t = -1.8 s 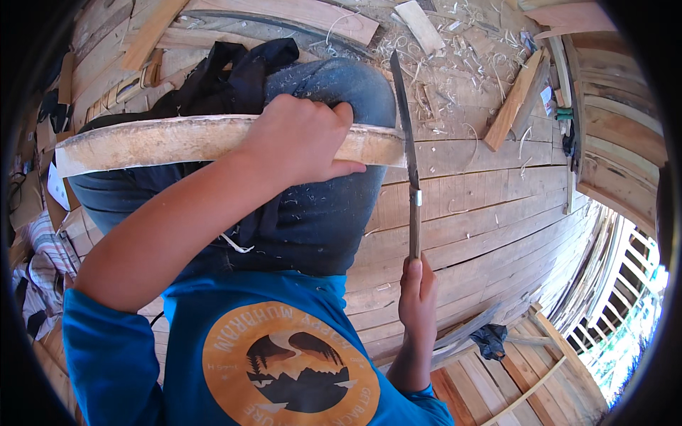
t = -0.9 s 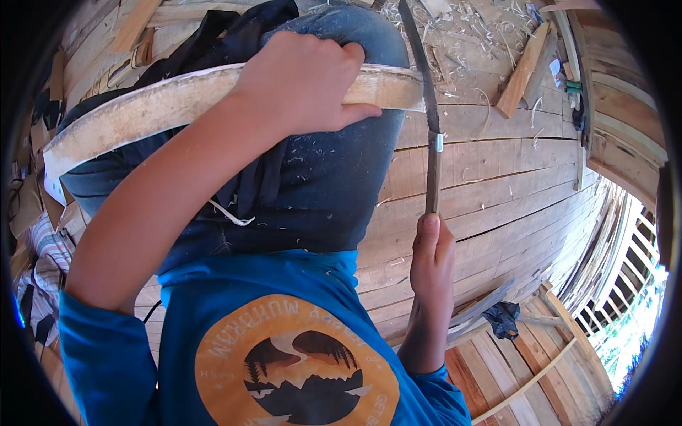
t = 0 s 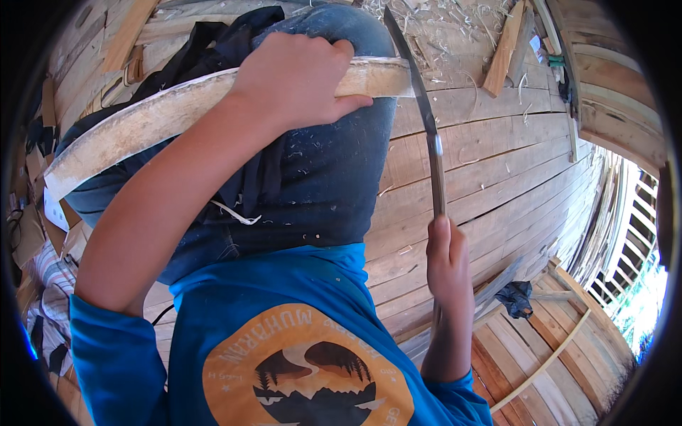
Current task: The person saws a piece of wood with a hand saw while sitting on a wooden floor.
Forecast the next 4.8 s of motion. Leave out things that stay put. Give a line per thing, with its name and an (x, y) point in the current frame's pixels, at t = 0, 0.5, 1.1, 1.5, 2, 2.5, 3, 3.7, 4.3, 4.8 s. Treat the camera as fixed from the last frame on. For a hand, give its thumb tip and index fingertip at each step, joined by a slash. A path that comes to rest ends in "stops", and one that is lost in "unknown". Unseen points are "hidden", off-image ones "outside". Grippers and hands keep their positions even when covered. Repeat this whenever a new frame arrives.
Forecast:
hand saw with long wooden handle: (435, 145) (433, 129) (430, 127) (436, 137) (457, 185) (449, 140) (446, 146) (470, 208) (442, 126) (469, 213)
long pale wood strip with rough edges: (218, 100) (210, 100) (214, 100) (219, 112) (217, 111) (221, 113) (215, 122) stops
left hand: (364, 100)/(328, 62) (365, 98)/(328, 63) (367, 106)/(329, 69) (367, 101)/(329, 67) (368, 102)/(333, 68) (373, 104)/(336, 71) (369, 110)/(334, 79) (378, 111)/(346, 74) (376, 122)/(339, 86) (377, 115)/(341, 76)
right hand: (442, 211)/(432, 234) (439, 201)/(429, 229) (437, 202)/(426, 230) (438, 208)/(428, 235) (458, 259)/(447, 278) (461, 215)/(453, 240) (457, 223)/(448, 251) (467, 280)/(451, 307) (454, 206)/(443, 240) (463, 295)/(447, 318)

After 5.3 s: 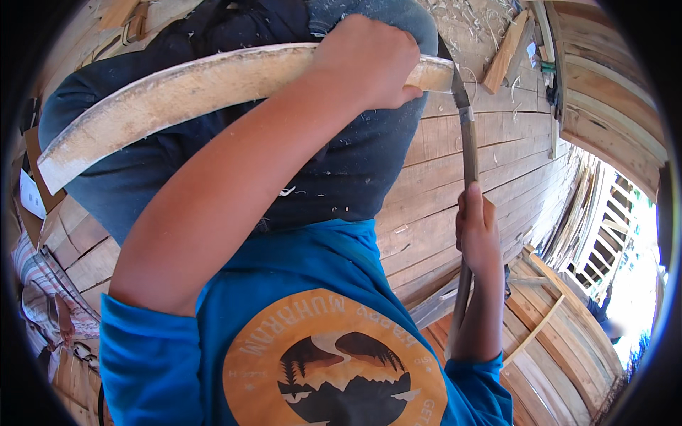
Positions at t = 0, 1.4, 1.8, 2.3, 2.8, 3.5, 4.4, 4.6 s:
hand saw with long wooden handle: (467, 114) (457, 102) (465, 154) (461, 131) (462, 119) (470, 123) (468, 173) (462, 149)
long pale wood strip with rough edges: (245, 76) (257, 88) (268, 80) (260, 90) (258, 89) (253, 88) (257, 76) (258, 75)
left hand: (412, 93)/(383, 57) (414, 104)/(383, 68) (414, 99)/(385, 62) (414, 112)/(388, 71) (416, 113)/(393, 72) (426, 117)/(401, 81) (414, 97)/(387, 55) (412, 98)/(386, 56)
right hand: (472, 183)/(461, 216) (469, 166)/(458, 198) (469, 217)/(455, 246) (466, 200)/(450, 226) (466, 190)/(452, 219) (473, 194)/(457, 222) (461, 240)/(443, 267) (456, 213)/(440, 238)

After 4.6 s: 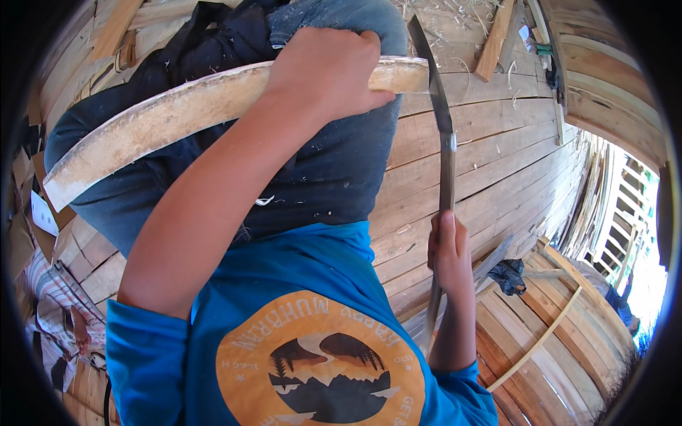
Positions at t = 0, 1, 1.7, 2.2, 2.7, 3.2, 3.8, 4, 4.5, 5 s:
hand saw with long wooden handle: (449, 142) (445, 122) (443, 137) (465, 212) (453, 166) (433, 119) (425, 71) (421, 69) (472, 63) (442, 66)
long pale wood strip with rough edges: (230, 94) (235, 107) (239, 111) (237, 99) (236, 102) (218, 80) (217, 52) (217, 56) (222, 57) (219, 61)
left hand: (384, 94)/(352, 56) (387, 92)/(356, 49) (386, 111)/(354, 67) (385, 99)/(356, 45) (379, 96)/(347, 54) (378, 65)/(345, 24) (376, 40)/(336, 11) stops
right hand: (447, 209)/(433, 237) (448, 181)/(432, 210) (445, 208)/(432, 227) (460, 262)/(441, 275) (452, 227)/(433, 246) (433, 176)/(422, 193) (435, 120)/(428, 151) (429, 116)/(423, 146) (466, 110)/(443, 130) (433, 127)/(435, 120)

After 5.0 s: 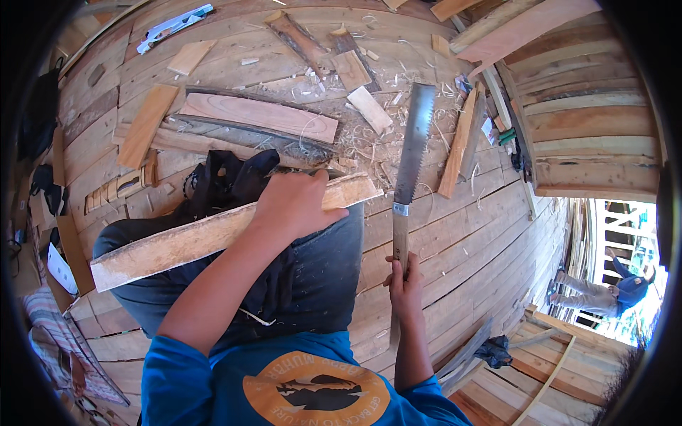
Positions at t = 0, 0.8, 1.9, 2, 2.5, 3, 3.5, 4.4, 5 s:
hand saw with long wooden handle: (401, 209) (389, 212) (389, 210) (391, 212) (387, 208) (389, 208) (410, 202) (396, 223) (442, 216)
left hand: (342, 214)/(314, 188) (342, 213)/(315, 190) (312, 227)/(284, 200) (314, 223)/(279, 204) (313, 217)/(278, 201) (314, 217)/(278, 202) (314, 219)/(278, 203) (312, 217)/(277, 203) (314, 213)/(278, 205)
right hand: (392, 263)/(396, 255) (401, 264)/(410, 264) (402, 267)/(412, 266) (404, 266)/(415, 264) (394, 262)/(405, 257) (397, 263)/(397, 265) (409, 256)/(412, 261) (403, 271)/(411, 275) (417, 277)/(422, 280)

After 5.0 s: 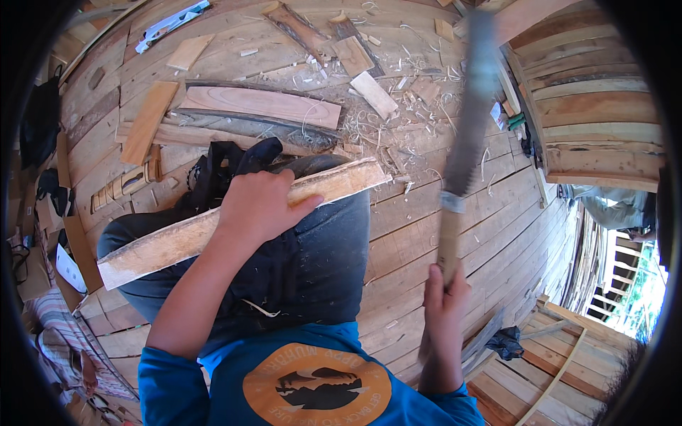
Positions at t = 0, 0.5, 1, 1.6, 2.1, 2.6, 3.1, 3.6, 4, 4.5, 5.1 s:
hand saw with long wooden handle: (452, 201) (488, 208) (433, 204) (383, 228) (406, 217) (406, 209) (399, 212) (401, 210) (399, 201) (370, 202) (284, 208)
long pale wood strip with rough edges: (239, 218) (240, 219) (240, 219) (245, 218) (249, 217) (256, 225) (256, 242) (251, 246) (252, 245) (249, 244) (252, 224)
left hand: (318, 199)/(281, 192) (318, 197)/(282, 192) (318, 197)/(283, 193) (318, 199)/(282, 193) (317, 202)/(279, 196) (293, 221)/(294, 202) (313, 247)/(291, 214) (317, 245)/(292, 217) (309, 248)/(290, 212) (210, 282)/(197, 257) (224, 296)/(224, 275)
right hand: (426, 265)/(432, 268) (430, 263)/(434, 266) (423, 267)/(426, 269) (396, 275)/(402, 278) (394, 270)/(398, 270) (404, 261)/(394, 265) (411, 254)/(407, 266) (415, 250)/(421, 265) (402, 249)/(411, 260) (361, 248)/(365, 240) (309, 245)/(318, 232)

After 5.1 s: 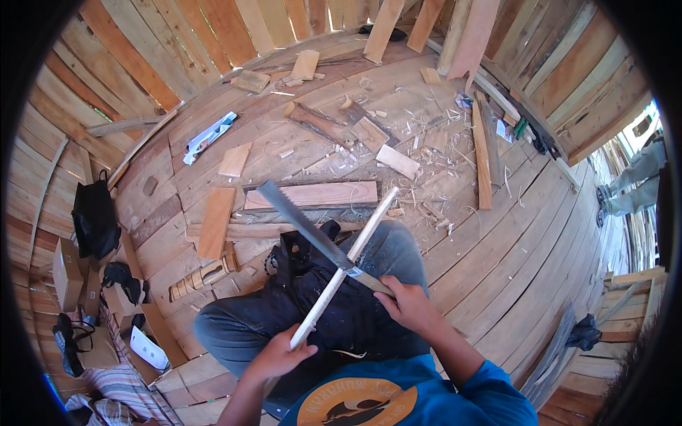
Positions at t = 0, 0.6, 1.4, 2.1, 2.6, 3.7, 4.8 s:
hand saw with long wooden handle: (354, 272) (376, 272) (400, 264) (419, 249) (476, 218) (472, 226) (437, 236)
long pale wood strip with rough edges: (330, 290) (367, 295) (372, 295) (376, 288) (378, 289) (379, 289) (336, 300)
left hand: (316, 349)/(313, 334) (354, 346)/(359, 334) (361, 347)/(366, 331) (362, 344)/(365, 331) (359, 348)/(363, 331) (356, 352)/(353, 332) (315, 340)/(294, 316)
right hand: (380, 294)/(384, 284) (397, 285)/(412, 282) (416, 272)/(438, 281) (432, 255)/(453, 262) (475, 237)/(478, 261) (471, 239)/(468, 259) (430, 257)/(434, 258)

